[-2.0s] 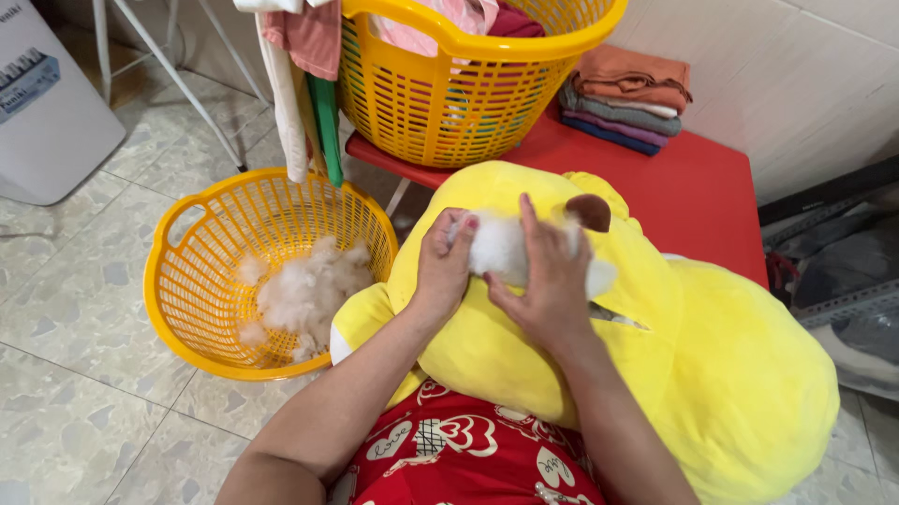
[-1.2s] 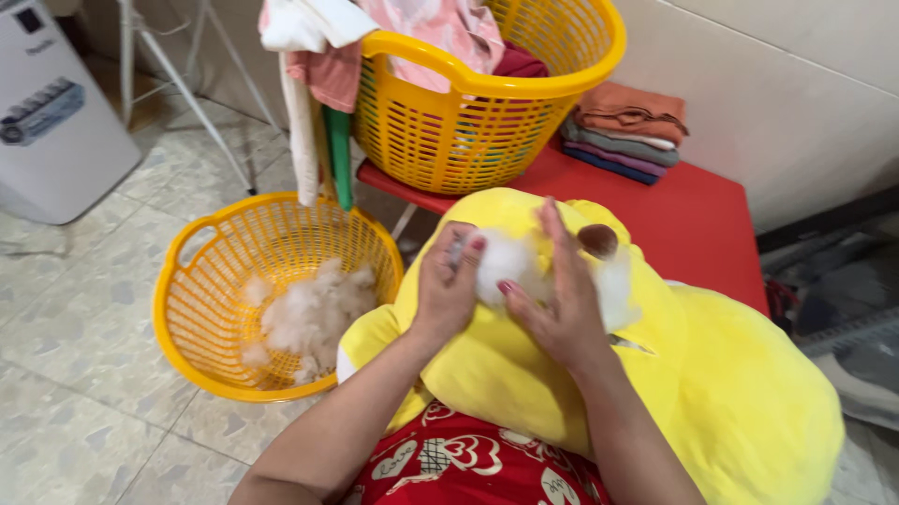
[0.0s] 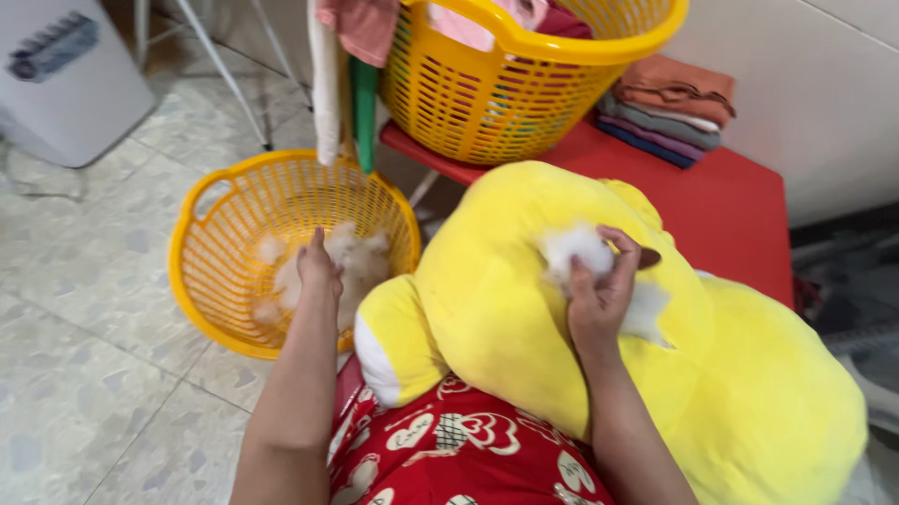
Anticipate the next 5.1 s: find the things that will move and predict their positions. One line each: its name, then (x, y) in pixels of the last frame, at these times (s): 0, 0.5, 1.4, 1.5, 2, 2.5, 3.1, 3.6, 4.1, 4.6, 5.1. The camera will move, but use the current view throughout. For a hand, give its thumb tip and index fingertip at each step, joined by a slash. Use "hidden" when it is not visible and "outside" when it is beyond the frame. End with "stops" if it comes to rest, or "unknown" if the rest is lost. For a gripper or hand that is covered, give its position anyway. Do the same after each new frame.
yellow plush toy: (639, 344) (639, 344) (639, 344) (639, 344) (639, 344) (673, 357) (652, 358) (647, 355) (657, 342) (659, 352) (682, 359)
white stuffing tuft: (576, 254) (567, 260) (309, 256) hidden hidden hidden hidden hidden hidden hidden hidden
white stuffing tuft: hidden hidden hidden hidden (613, 295) (614, 297) (556, 242) (433, 180) hidden hidden hidden
white stuffing tuft: hidden hidden hidden hidden hidden hidden hidden (590, 242) (611, 242) (607, 240) (616, 250)
left hand: (318, 223)/(312, 231) (586, 287)/(581, 217) (400, 191)/(387, 166) (456, 191)/(450, 159) (614, 325)/(619, 246) (596, 290)/(597, 276) (551, 229)/(551, 234) (420, 173)/(430, 169) (347, 210)/(345, 222) (596, 253)/(606, 204) (612, 287)/(607, 212)
right hand: (575, 265)/(600, 236) (538, 278)/(610, 220) (615, 278)/(676, 243) (659, 274)/(726, 244) (622, 294)/(671, 256) (638, 297)/(684, 257) (561, 259)/(568, 232) (572, 260)/(583, 237) (582, 273)/(626, 221) (603, 266)/(620, 221) (604, 273)/(669, 229)

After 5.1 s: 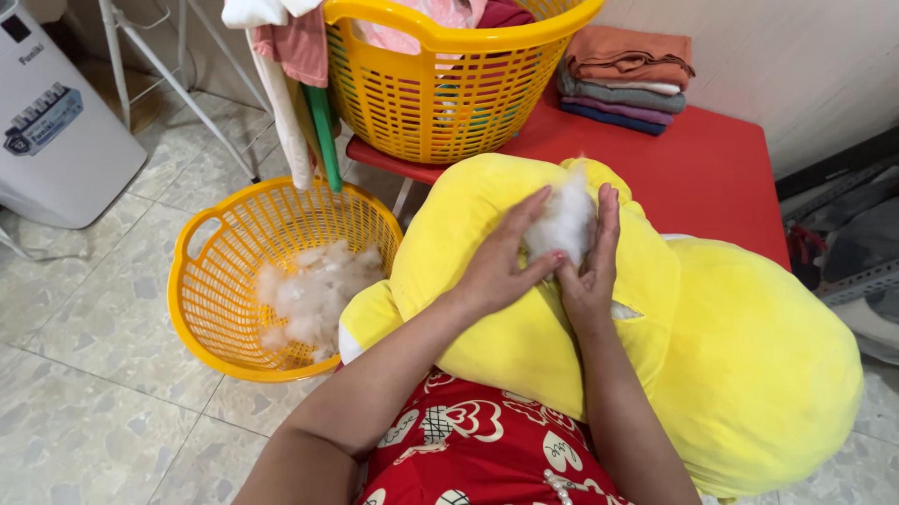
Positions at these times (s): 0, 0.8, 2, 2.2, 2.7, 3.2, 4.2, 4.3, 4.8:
yellow plush toy: (632, 320) (621, 322) (619, 321) (620, 321) (616, 323) (620, 321) (615, 313) stops
white stuffing tuft: (562, 224) (549, 238) (550, 240) (552, 240) (534, 238) (515, 237) (327, 209) (322, 224) hidden
left hand: (562, 261)/(546, 188) (544, 255)/(540, 202) (530, 245)/(543, 203) (532, 246)/(547, 209) (505, 228)/(514, 200) (504, 225)/(509, 201) (303, 215)/(294, 204) (304, 232)/(297, 228) (427, 191)/(421, 161)
right hand: (555, 249)/(610, 194) (542, 257)/(580, 212) (553, 250)/(561, 233) (561, 249)/(566, 232) (562, 242)/(571, 234) (523, 261)/(531, 239) (524, 260)/(534, 240) (524, 260)/(535, 239) (536, 267)/(560, 206)

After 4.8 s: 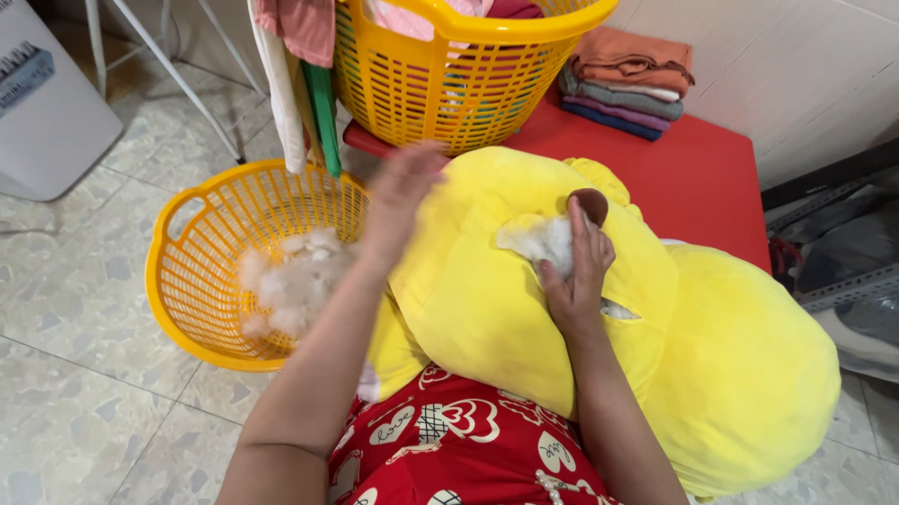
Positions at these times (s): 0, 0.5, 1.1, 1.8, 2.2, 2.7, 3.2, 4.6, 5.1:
yellow plush toy: (615, 317) (633, 323) (626, 324) (630, 322) (624, 316) (624, 326) (626, 319) (639, 320) (628, 316)
white stuffing tuft: (541, 243) (563, 243) (509, 235) (530, 229) (510, 223) (464, 220) (321, 186) hidden hidden
white stuffing tuft: hidden hidden hidden hidden hidden hidden (526, 233) (545, 237) (373, 180)
left hand: (436, 180)/(430, 148) (549, 259)/(543, 245) (474, 199)/(490, 203) (481, 204)/(488, 219) (528, 257)/(502, 190) (450, 194)/(459, 194) (302, 176)/(312, 175) (538, 233)/(543, 217) (365, 172)/(368, 167)
right hand: (543, 264)/(572, 204) (559, 251)/(575, 213) (543, 247)/(543, 243) (539, 260)/(575, 211) (502, 260)/(533, 198) (509, 256)/(501, 233) (515, 256)/(509, 227) (544, 269)/(588, 215) (549, 265)/(551, 228)

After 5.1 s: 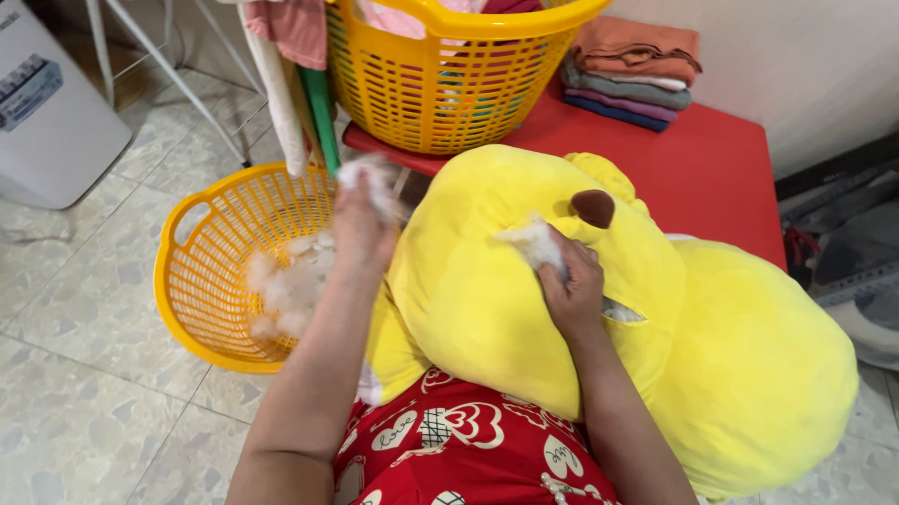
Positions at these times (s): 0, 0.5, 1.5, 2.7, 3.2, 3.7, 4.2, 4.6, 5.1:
yellow plush toy: (627, 316) (614, 310) (631, 319) (616, 329) (619, 324) (605, 300) (609, 302) (610, 318) (628, 319)
white stuffing tuft: (537, 244) (535, 238) (572, 239) (529, 239) (385, 188) (287, 258) hidden hidden hidden
left hand: (361, 175)/(364, 170) (299, 222)/(295, 233) (564, 294)/(549, 227) (509, 230)/(513, 220) (361, 179)/(367, 173) (256, 252)/(268, 248) (261, 242)/(279, 236) (495, 197)/(499, 155) (548, 257)/(556, 215)
right hand: (546, 265)/(547, 227) (543, 261)/(547, 226) (587, 250)/(625, 201) (534, 258)/(545, 214) (557, 257)/(568, 219) (555, 246)/(563, 217) (557, 244)/(567, 217) (548, 254)/(567, 223) (543, 265)/(581, 223)

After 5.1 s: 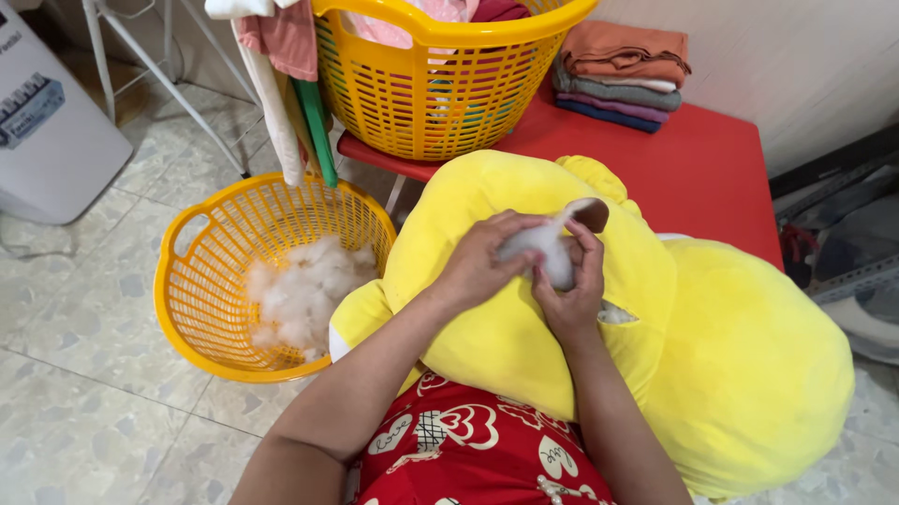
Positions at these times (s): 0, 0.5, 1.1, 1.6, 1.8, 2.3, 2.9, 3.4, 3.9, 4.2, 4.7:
yellow plush toy: (621, 317) (621, 321) (619, 321) (619, 320) (615, 322) (597, 294) (610, 303) (616, 315) (639, 316) (630, 320) (631, 318)
white stuffing tuft: (542, 244) (534, 241) (499, 237) (445, 210) (409, 195) (279, 300) hidden hidden hidden hidden hidden
white stuffing tuft: hidden hidden hidden (553, 241) (556, 241) (553, 233) (566, 240) (572, 254) (557, 246) (539, 234) (536, 242)
left hand: (538, 258)/(544, 217) (522, 246)/(521, 227) (480, 211)/(487, 210) (431, 191)/(441, 186) (393, 188)/(402, 183) (262, 276)/(269, 274) (281, 240)/(285, 236) (579, 285)/(589, 226) (548, 239)/(551, 223) (532, 229)/(540, 208) (537, 250)/(557, 226)
right hand: (535, 266)/(570, 224) (534, 261)/(536, 247) (532, 265)/(527, 252) (558, 250)/(557, 237) (556, 253)/(555, 242) (552, 240)/(553, 230) (563, 248)/(569, 229) (580, 257)/(607, 215) (560, 260)/(588, 213) (572, 257)/(590, 217) (549, 263)/(568, 237)

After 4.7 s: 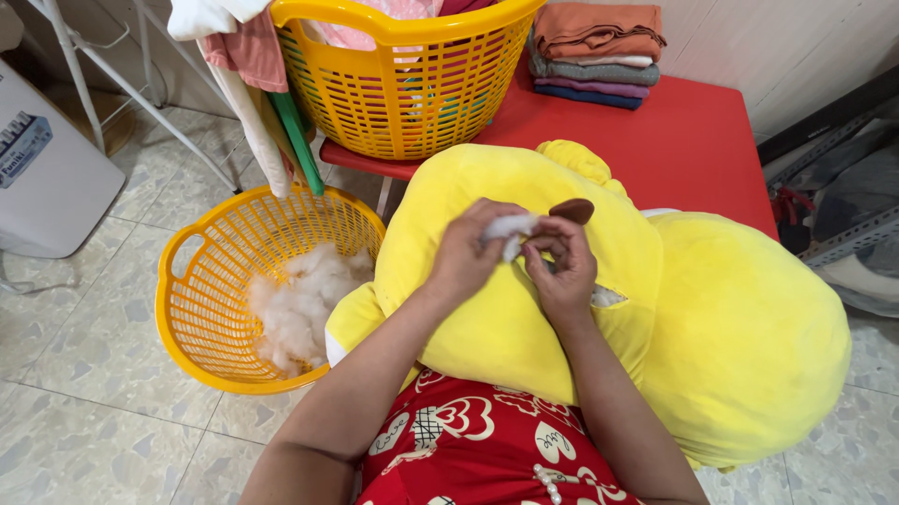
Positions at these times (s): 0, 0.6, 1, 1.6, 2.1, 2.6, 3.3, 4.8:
yellow plush toy: (611, 299) (591, 287) (580, 286) (572, 288) (591, 293) stops
white stuffing tuft: (510, 231) (368, 186) (289, 238) hidden hidden hidden hidden hidden
white stuffing tuft: hidden hidden hidden (550, 244) (549, 237) (492, 219) (307, 239) hidden
left hand: (510, 240)/(527, 214) (369, 195)/(360, 172) (295, 237)/(285, 227) (547, 288)/(547, 225) (548, 265)/(546, 203) (511, 242)/(504, 200) (324, 239)/(300, 228) (508, 285)/(520, 258)
right hand: (526, 251)/(542, 224) (593, 246)/(589, 230) (528, 284)/(521, 252) (562, 252)/(556, 237) (561, 244)/(560, 213) (504, 234)/(508, 190) (492, 249)/(483, 212) (529, 292)/(531, 261)

